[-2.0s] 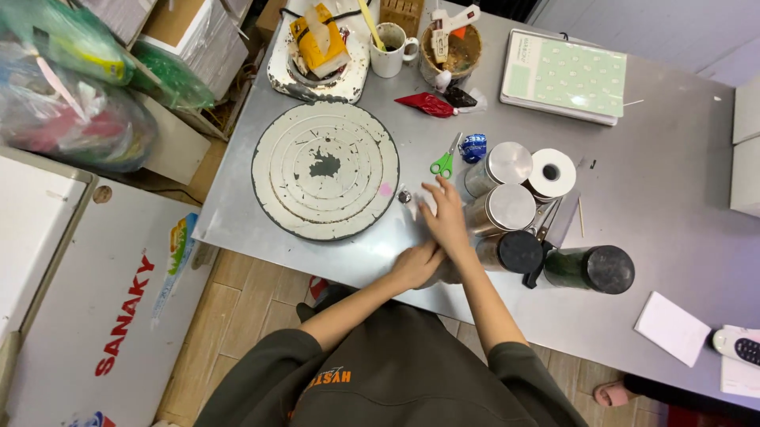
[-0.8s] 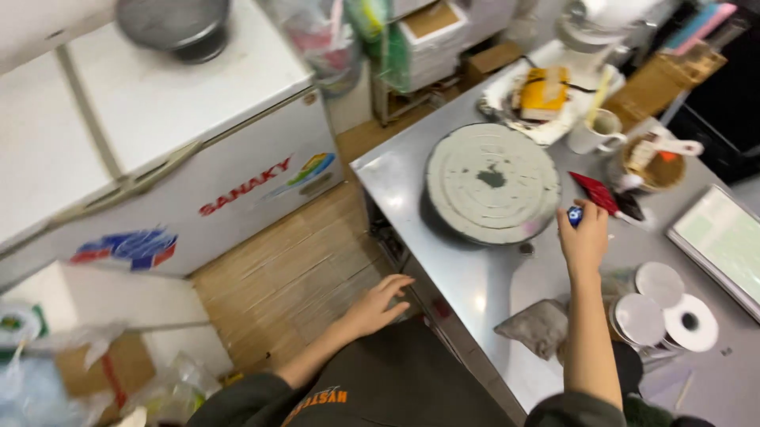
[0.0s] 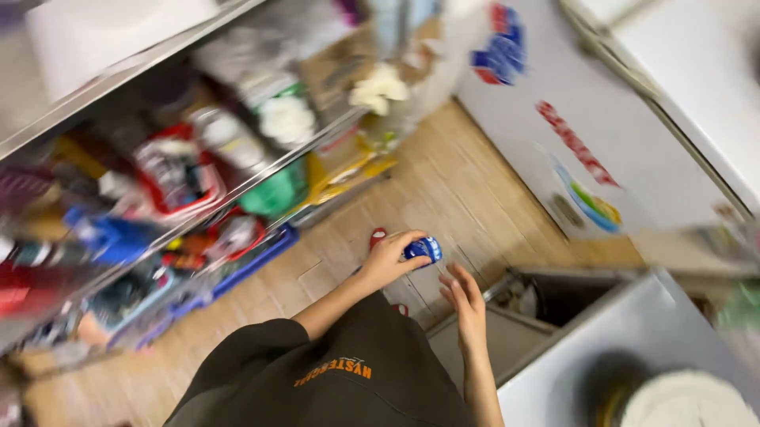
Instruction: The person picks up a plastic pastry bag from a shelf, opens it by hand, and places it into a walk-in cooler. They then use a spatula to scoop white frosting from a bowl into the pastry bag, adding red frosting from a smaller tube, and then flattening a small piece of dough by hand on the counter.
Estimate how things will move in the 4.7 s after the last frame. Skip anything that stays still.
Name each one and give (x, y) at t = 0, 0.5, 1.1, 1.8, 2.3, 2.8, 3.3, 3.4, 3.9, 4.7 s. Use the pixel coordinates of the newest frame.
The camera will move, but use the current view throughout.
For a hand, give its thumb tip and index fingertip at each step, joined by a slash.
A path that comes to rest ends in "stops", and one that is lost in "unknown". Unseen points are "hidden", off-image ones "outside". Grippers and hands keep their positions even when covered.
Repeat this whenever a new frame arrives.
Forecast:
shiny blue ribbon roll: (423, 250) (288, 201) (222, 173) hidden hidden hidden hidden hidden hidden hidden
white round cake on a square board with paper sheets: hidden (244, 6) (244, 6) (244, 6) (229, 32) (337, 105) (627, 351) (655, 407) outside outside
left hand: (426, 259)/(423, 232) (289, 202)/(276, 189) (276, 177)/(244, 157) (184, 110)/(138, 71) (149, 131)/(146, 118) (255, 193)/(225, 154) (525, 320)/(543, 312) (552, 349)/(569, 347) (623, 426)/outside (589, 255)/(581, 262)
right hand: (457, 281)/(456, 263) (374, 259)/(373, 245) (339, 256)/(341, 242) (336, 229)/(336, 213) (289, 48)/(267, 72) (386, 159)/(364, 156) (602, 416)/(586, 378) outside/(611, 420) outside (697, 296)/(724, 301)

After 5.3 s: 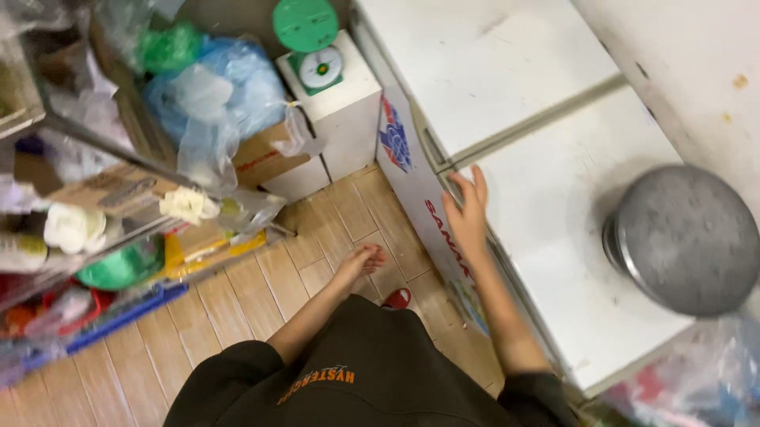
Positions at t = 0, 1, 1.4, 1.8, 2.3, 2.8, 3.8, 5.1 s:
left hand: (372, 250)/(380, 251) (368, 157)/(374, 162) (463, 211)/(466, 219) (548, 292)/(548, 298) (556, 301)/(552, 305) outside outside (602, 250)/(610, 245)
right hand: (446, 198)/(453, 180) (431, 191)/(433, 180) (635, 312)/(633, 305) outside (757, 421)/outside outside outside (609, 284)/(613, 276)

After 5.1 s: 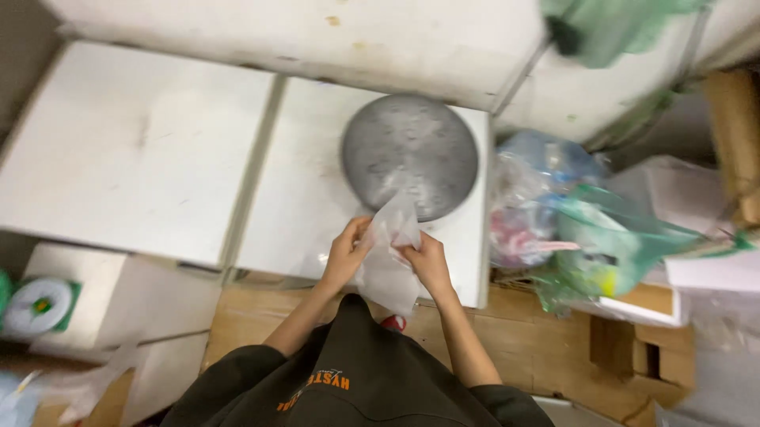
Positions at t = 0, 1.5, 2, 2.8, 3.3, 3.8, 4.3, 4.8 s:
clear empty pastry bag: (389, 251) (195, 290) (257, 298) (172, 309) (209, 306) (188, 338) (224, 289) (178, 282)
left hand: (369, 239)/(373, 226) (168, 282)/(167, 276) (248, 317)/(249, 273) (142, 288)/(136, 274) (177, 290)/(165, 275) (150, 291)/(156, 279) (149, 295)/(149, 281) (128, 287)/(131, 259)
right hand: (404, 246)/(403, 235) (220, 293)/(226, 286) (242, 297)/(250, 299) (220, 306)/(223, 289) (229, 296)/(221, 292) (200, 323)/(197, 307) (280, 256)/(266, 258) (278, 258)/(276, 250)

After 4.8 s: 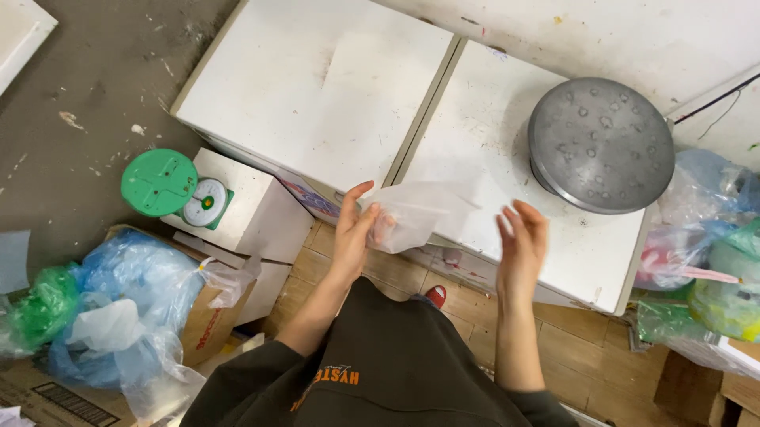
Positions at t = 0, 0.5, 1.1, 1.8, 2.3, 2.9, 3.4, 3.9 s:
clear empty pastry bag: (416, 213) (443, 206) (432, 210) (448, 224) (425, 257) (393, 244) (246, 249) (161, 227)
left hand: (379, 206)/(375, 183) (435, 260)/(442, 224) (424, 220)/(426, 182) (406, 239)/(423, 217) (446, 277)/(451, 277) (430, 241)/(424, 231) (269, 229)/(275, 215) (177, 205)/(192, 194)
right hand: (516, 215)/(509, 208) (447, 235)/(439, 215) (424, 245)/(416, 225) (508, 273)/(464, 239) (460, 289)/(451, 292) (444, 226)/(439, 227) (342, 229)/(341, 213) (330, 220)/(333, 219)

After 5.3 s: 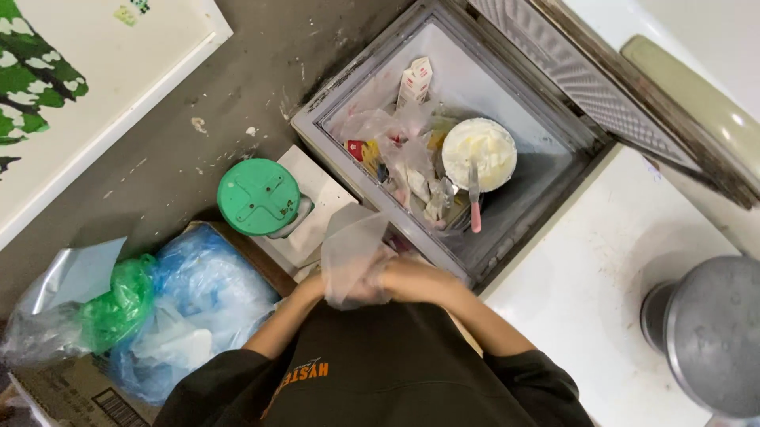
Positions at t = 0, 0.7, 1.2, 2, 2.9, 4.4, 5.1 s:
clear empty pastry bag: (355, 259) (322, 192) (332, 194) (329, 183) (365, 154) (270, 155) (320, 209)
steel bowl of white frosting with a pink-handled spatula: (479, 157) (479, 157) (479, 146) (466, 182) (507, 245) (680, 236) (680, 236)
left hand: (379, 299)/(386, 259) (362, 212)/(357, 176) (368, 211)/(363, 179) (372, 197)/(367, 166) (392, 195)/(407, 148) (325, 174)/(312, 126) (373, 204)/(339, 173)
right hand: (385, 289)/(376, 286) (494, 195)/(479, 200) (473, 174)/(461, 172) (491, 193)/(476, 194) (574, 320)/(541, 318) (473, 163)/(488, 153) (425, 120)/(429, 104)

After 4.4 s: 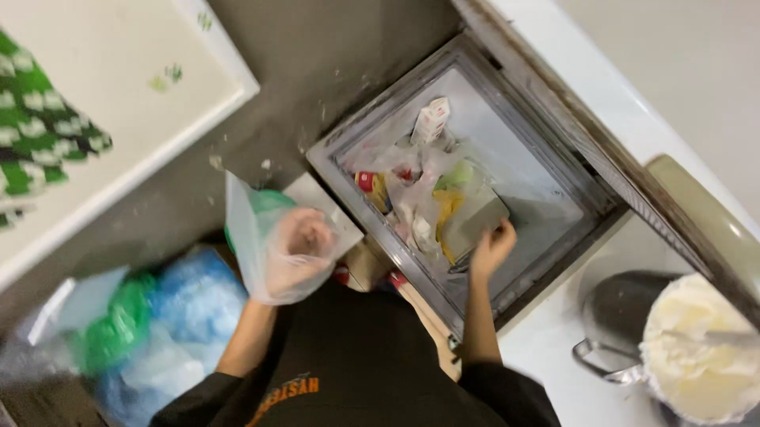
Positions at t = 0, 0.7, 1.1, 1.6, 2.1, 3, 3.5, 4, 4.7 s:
clear empty pastry bag: (278, 246) (321, 301) (340, 263) (293, 255) (258, 267) (364, 226) (341, 228) (326, 233) (325, 245)
white chest freezer lid: (653, 119) (653, 119) (653, 119) (653, 119) (653, 119) (653, 119) (653, 119) (653, 119) (672, 126)
clear pastry bag with pink frosting: hidden (437, 171) (454, 163) (406, 176) (461, 187) stops
left hand: (329, 267)/(323, 216) (373, 298)/(344, 260) (388, 269)/(374, 232) (342, 272)/(329, 222) (312, 282)/(298, 231) (396, 258)/(405, 214) (382, 256)/(384, 210) (372, 260)/(371, 211) (370, 268)/(367, 226)
right hand: (486, 228)/(502, 220) (442, 173)/(449, 156) (462, 156)/(462, 153) (507, 131)/(511, 129) (477, 157)/(490, 129) (448, 276)/(467, 268) (434, 281)/(441, 283) (543, 279)/(567, 272) outside

